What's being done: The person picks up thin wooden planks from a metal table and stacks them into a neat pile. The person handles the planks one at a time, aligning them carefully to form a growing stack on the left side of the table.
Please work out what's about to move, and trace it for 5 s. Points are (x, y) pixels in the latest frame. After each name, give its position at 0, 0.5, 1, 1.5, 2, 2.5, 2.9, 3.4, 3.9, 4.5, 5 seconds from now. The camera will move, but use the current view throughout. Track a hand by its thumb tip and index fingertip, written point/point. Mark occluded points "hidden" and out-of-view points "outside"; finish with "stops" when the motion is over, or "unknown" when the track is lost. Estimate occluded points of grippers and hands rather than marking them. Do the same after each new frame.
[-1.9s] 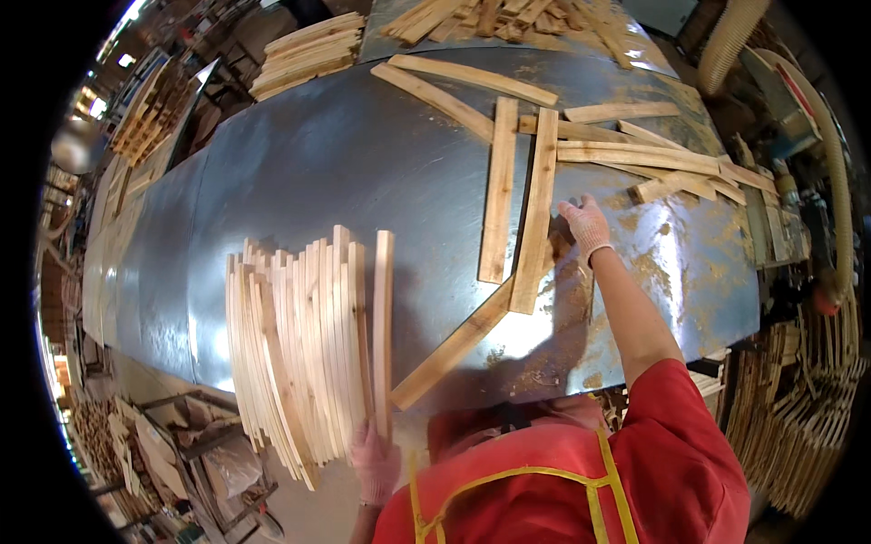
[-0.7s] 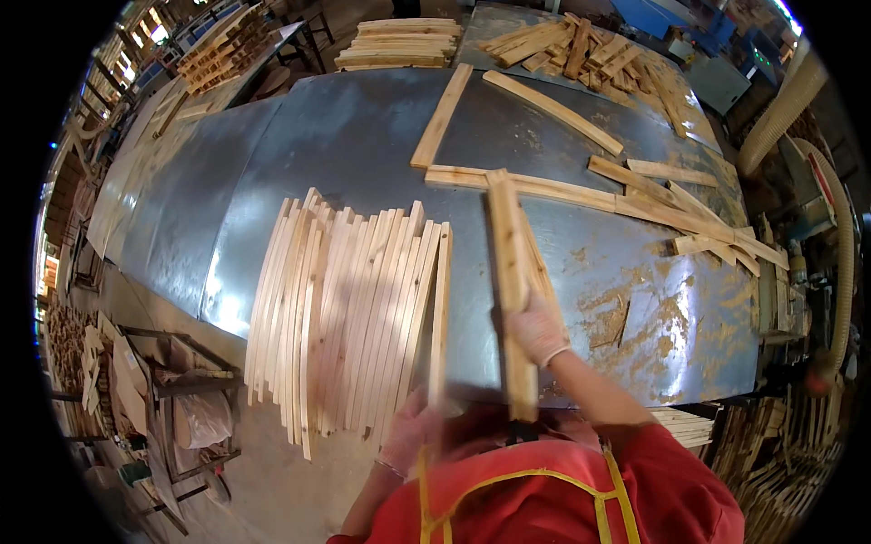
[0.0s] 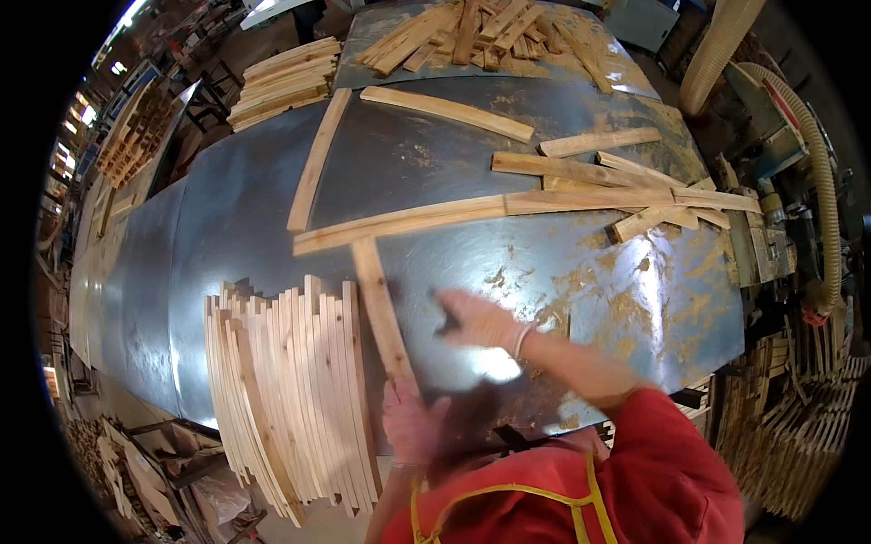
thin wooden plank: (388, 326) (379, 353) (371, 382) hidden hidden hidden hidden hidden hidden hidden hidden
thin wooden plank: (399, 222) (399, 222) (399, 222) (303, 240) (418, 297) (320, 391) (357, 415) (250, 418) hidden hidden hidden
thin wooden plank: (592, 200) (502, 278) (382, 392) (360, 377) (360, 377) (360, 377) hidden hidden hidden hidden hidden
thin wooden plank: hidden hidden hidden hidden (665, 251) (665, 251) (665, 251) (620, 234) (450, 356) hidden hidden
thin wooden plank: hidden hidden hidden hidden (619, 230) (619, 230) (619, 230) (619, 230) (619, 230) (491, 248) (467, 295)
thin wooden plank: hidden hidden hidden hidden hidden hidden hidden hidden (670, 259) (670, 259) (662, 239)
left hand: (440, 405)/(398, 379) (397, 435)/(377, 407) (391, 438)/(365, 417) (389, 432)/(373, 407) (395, 427)/(380, 403) (361, 411)/(332, 386) (393, 401)/(387, 380) (286, 444)/(247, 425) (375, 437)/(337, 415) (381, 429)/(369, 410) (448, 412)/(438, 382)
right hand: (459, 319)/(453, 291) (528, 296)/(517, 287) (397, 429)/(401, 415) (363, 245)/(352, 212) (459, 351)/(451, 326) (392, 441)/(383, 423) (467, 426)/(432, 382) (609, 240)/(590, 216) (426, 273)/(449, 279) (538, 289)/(545, 276) (654, 240)/(651, 241)

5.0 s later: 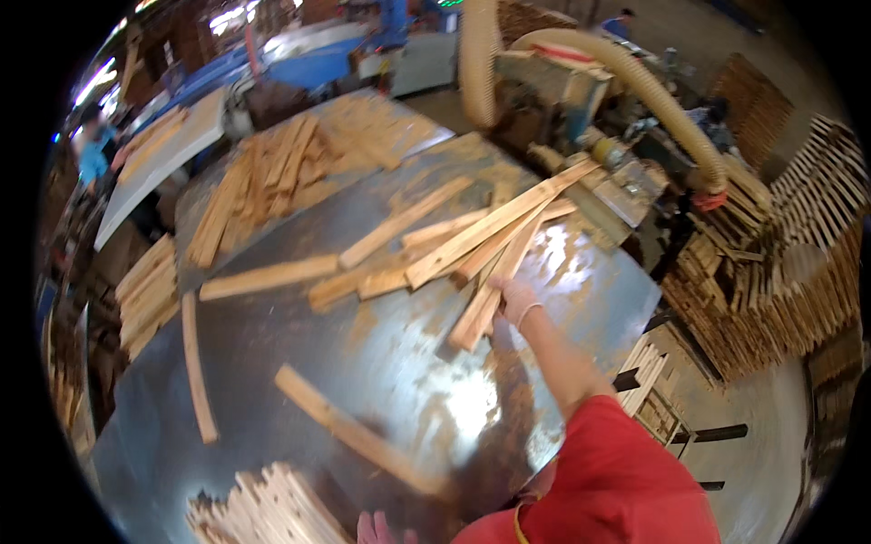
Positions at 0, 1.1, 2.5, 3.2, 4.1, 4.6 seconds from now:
thin wooden plank: (361, 432) (334, 500) hidden hidden hidden hidden
thin wooden plank: (498, 279) (342, 366) (359, 436) hidden hidden hidden
bundle of wooden planks: hidden outside outside (351, 526) (308, 502) outside
left hand: (407, 528)/(381, 511) outside outside outside (304, 536)/(280, 534) outside
right hand: (495, 282)/(496, 283) (385, 542)/(377, 521) (355, 449)/(359, 431) (355, 489)/(352, 458) (305, 473)/(302, 436) (362, 538)/(339, 517)

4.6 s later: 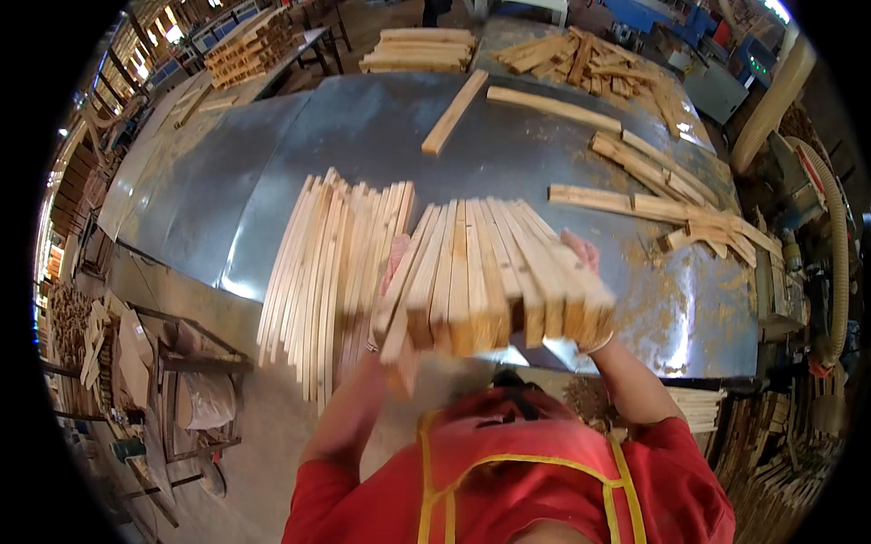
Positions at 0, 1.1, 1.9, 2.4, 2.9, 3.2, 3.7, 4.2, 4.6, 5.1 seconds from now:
bundle of wooden planks: (487, 272) (459, 297) (455, 289) (444, 292) (431, 282) (429, 280) (425, 264) (322, 253) (300, 259) (297, 257)
thin wooden plank: hidden (405, 293) (417, 302) (332, 279) (335, 292) hidden hidden hidden hidden hidden
thin wooden plank: hidden hidden hidden hidden hidden hidden hidden hidden (561, 156) (520, 147)
left hand: (433, 273)/(416, 240) (435, 394)/(449, 387) (383, 351)/(371, 342) (341, 343)/(309, 303) (470, 320)/(442, 288) (446, 292)/(426, 267) (360, 324)/(337, 299) (265, 302)/(251, 279) (287, 309)/(271, 277) (429, 316)/(434, 274)
right hand: (539, 272)/(553, 238) (501, 313)/(517, 275) (506, 273)/(505, 236) (465, 300)/(484, 290) (492, 161)/(486, 161) (497, 270)/(491, 274) (451, 292)/(463, 291) (322, 277)/(339, 289) (444, 243)/(439, 226) (532, 197)/(537, 183)

